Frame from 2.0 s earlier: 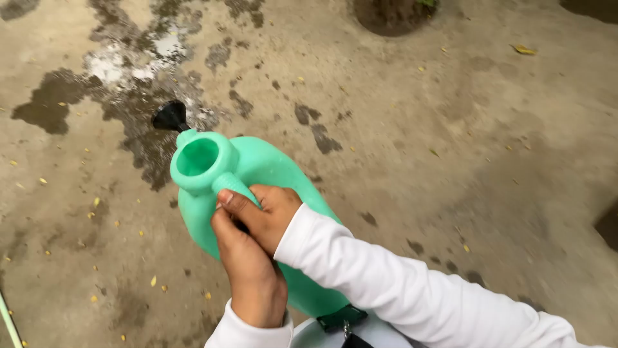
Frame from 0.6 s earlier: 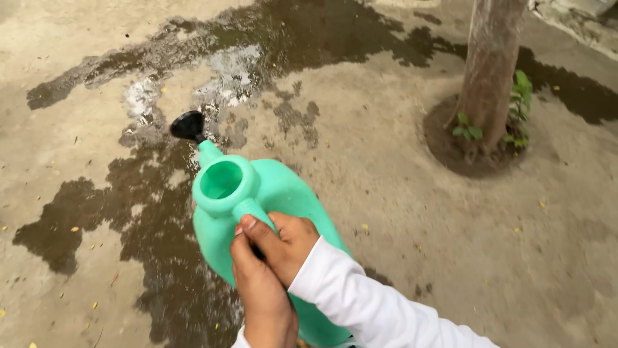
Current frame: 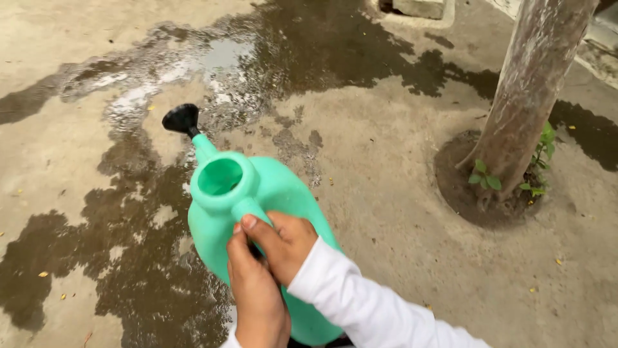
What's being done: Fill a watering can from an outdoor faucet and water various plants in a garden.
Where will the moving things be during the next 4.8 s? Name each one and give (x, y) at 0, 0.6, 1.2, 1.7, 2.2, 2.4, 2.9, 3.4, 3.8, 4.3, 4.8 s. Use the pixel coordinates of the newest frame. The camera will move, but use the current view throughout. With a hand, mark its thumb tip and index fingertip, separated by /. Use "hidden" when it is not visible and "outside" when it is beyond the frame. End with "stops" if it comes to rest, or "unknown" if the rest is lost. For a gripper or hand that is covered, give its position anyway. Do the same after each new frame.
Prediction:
green plastic watering can: (259, 215) (219, 64) outside outside outside outside outside outside outside outside outside
left hand: (235, 228)/(262, 215) (209, 65)/(232, 75) outside outside outside outside outside outside outside outside outside
right hand: (249, 221)/(245, 235) (217, 54)/(210, 73) outside outside outside outside outside outside outside outside outside

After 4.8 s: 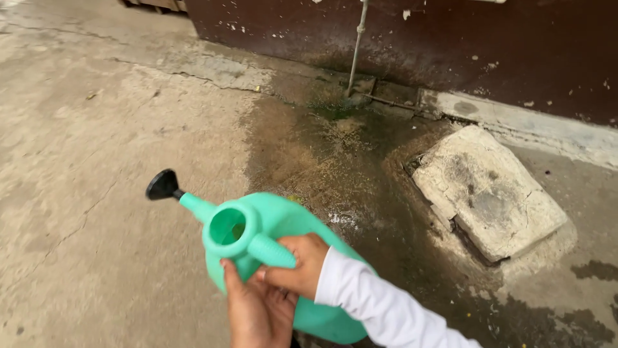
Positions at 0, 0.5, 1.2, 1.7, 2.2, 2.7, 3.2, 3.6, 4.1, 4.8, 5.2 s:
green plastic watering can: (272, 246) (202, 141) (224, 68) (233, 48) (247, 46) (262, 43) (290, 34) (307, 14) (315, 17) (325, 45) (333, 66)
left hand: (220, 263)/(276, 247) (172, 144)/(227, 150) (195, 69)/(239, 83) (219, 51)/(253, 66) (240, 59)/(268, 80) (257, 58)/(277, 82) (279, 50)/(297, 73) (292, 23)/(309, 45) (298, 15)/(308, 36) outside outside
right hand: (263, 277)/(268, 273) (191, 151)/(199, 153) (212, 69)/(219, 73) (227, 49)/(232, 52) (237, 42)/(235, 41) (248, 40)/(246, 37) (279, 21)/(278, 19) (300, 5)/(297, 7) (307, 14)/(312, 13) (316, 46)/(322, 51) (326, 71)/(330, 74)

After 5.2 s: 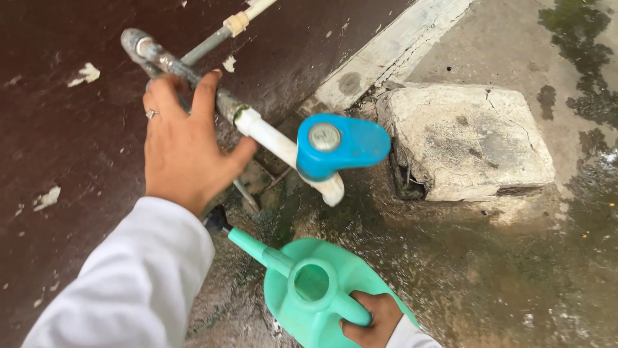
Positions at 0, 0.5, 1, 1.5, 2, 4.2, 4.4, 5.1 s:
green plastic watering can: (324, 290) (317, 258) (332, 257) (352, 265) (342, 275) (337, 254) (323, 265) (323, 265)
blue faucet handle: (341, 144) (341, 144) (341, 144) (341, 144) (344, 163) hidden (307, 159) (371, 150)
left hand: (248, 139)/(214, 75) (312, 200)/(298, 143) (339, 190)/(318, 136) (370, 181)/(312, 111) (353, 152)/(340, 134) unknown
right hand: (345, 323)/(348, 310) (328, 288)/(334, 273) (336, 280)/(345, 270) (356, 279)/(358, 267) (361, 270)/(361, 285) (352, 257)/(361, 264) (374, 229)/(373, 225) (417, 216)/(402, 185)

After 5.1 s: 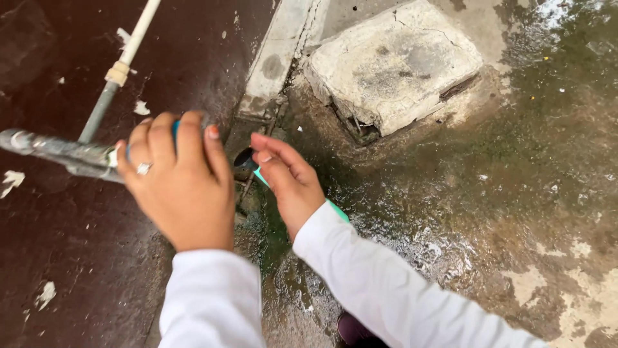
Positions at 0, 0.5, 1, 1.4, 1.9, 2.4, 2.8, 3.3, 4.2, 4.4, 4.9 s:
blue faucet handle: (176, 130) (188, 127) (190, 145) (158, 151) (139, 151) (179, 139) (185, 129) (187, 128) hidden hidden hidden
left hand: (207, 132)/(194, 124) (198, 134)/(196, 117) (203, 158)/(188, 123) (229, 182)/(226, 136) (201, 160)/(197, 125) (182, 147)/(184, 122) (196, 135)/(186, 112) (199, 134)/(177, 125) (196, 103)/(165, 112) (196, 99)/(165, 110) (191, 98)/(161, 104)
right hand: (263, 156)/(255, 140) (271, 185)/(263, 154) (300, 197)/(292, 165) (334, 204)/(329, 173) (337, 210)/(332, 179) (281, 190)/(277, 161) (247, 166)/(245, 140) (217, 183)/(219, 147) (212, 185)/(224, 155) (215, 186)/(224, 160) (218, 186)/(226, 160)

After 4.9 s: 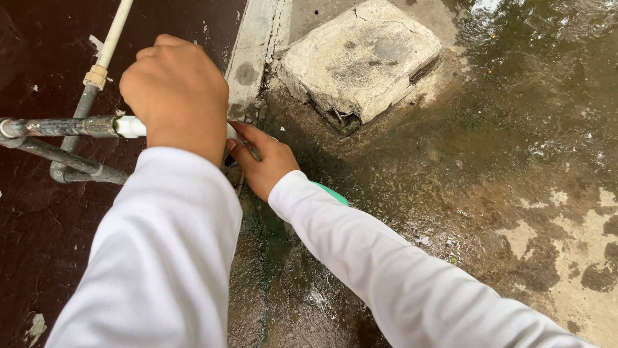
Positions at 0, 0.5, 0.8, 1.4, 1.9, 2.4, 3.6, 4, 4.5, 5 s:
green plastic watering can: (330, 195) (330, 195) (330, 195) (330, 195) (355, 202) (336, 208) (306, 213) (299, 210) stops
left hand: (192, 56)/(162, 66) (215, 177)/(235, 174) (261, 176)/(271, 170) (287, 212)/(292, 208) (297, 228)/(301, 224) (287, 235)/(291, 229) (298, 222)/(296, 214) (285, 222)/(276, 210) (293, 223)/(282, 212) (290, 223)/(278, 214)
right hand: (229, 144)/(232, 123) (245, 159)/(247, 139) (271, 174)/(271, 160) (314, 201)/(311, 192) (324, 227)/(332, 209) (320, 235)/(323, 208) (311, 218)/(314, 197) (296, 224)/(299, 210) (307, 217)/(307, 203) (302, 223)/(301, 208)

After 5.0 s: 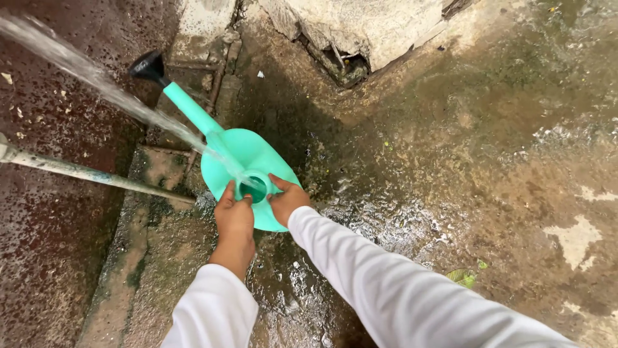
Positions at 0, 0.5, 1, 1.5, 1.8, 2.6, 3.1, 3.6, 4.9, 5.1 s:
left hand: (249, 197)/(234, 182) (247, 203)/(230, 189) (229, 199)/(214, 182) (151, 169)/(154, 155) (58, 156)/(105, 154) (104, 186)/(130, 186) (138, 211)/(158, 213) (168, 215)/(182, 217) (176, 213)/(184, 206) (174, 213)/(181, 204)
right hand: (270, 197)/(271, 175) (273, 203)/(275, 178) (264, 189)/(264, 170) (235, 158)/(240, 139) (204, 147)/(211, 128) (213, 177)/(215, 146) (267, 189)/(259, 171) (283, 212)/(275, 197) (273, 201)/(263, 182) (268, 190)/(263, 169)

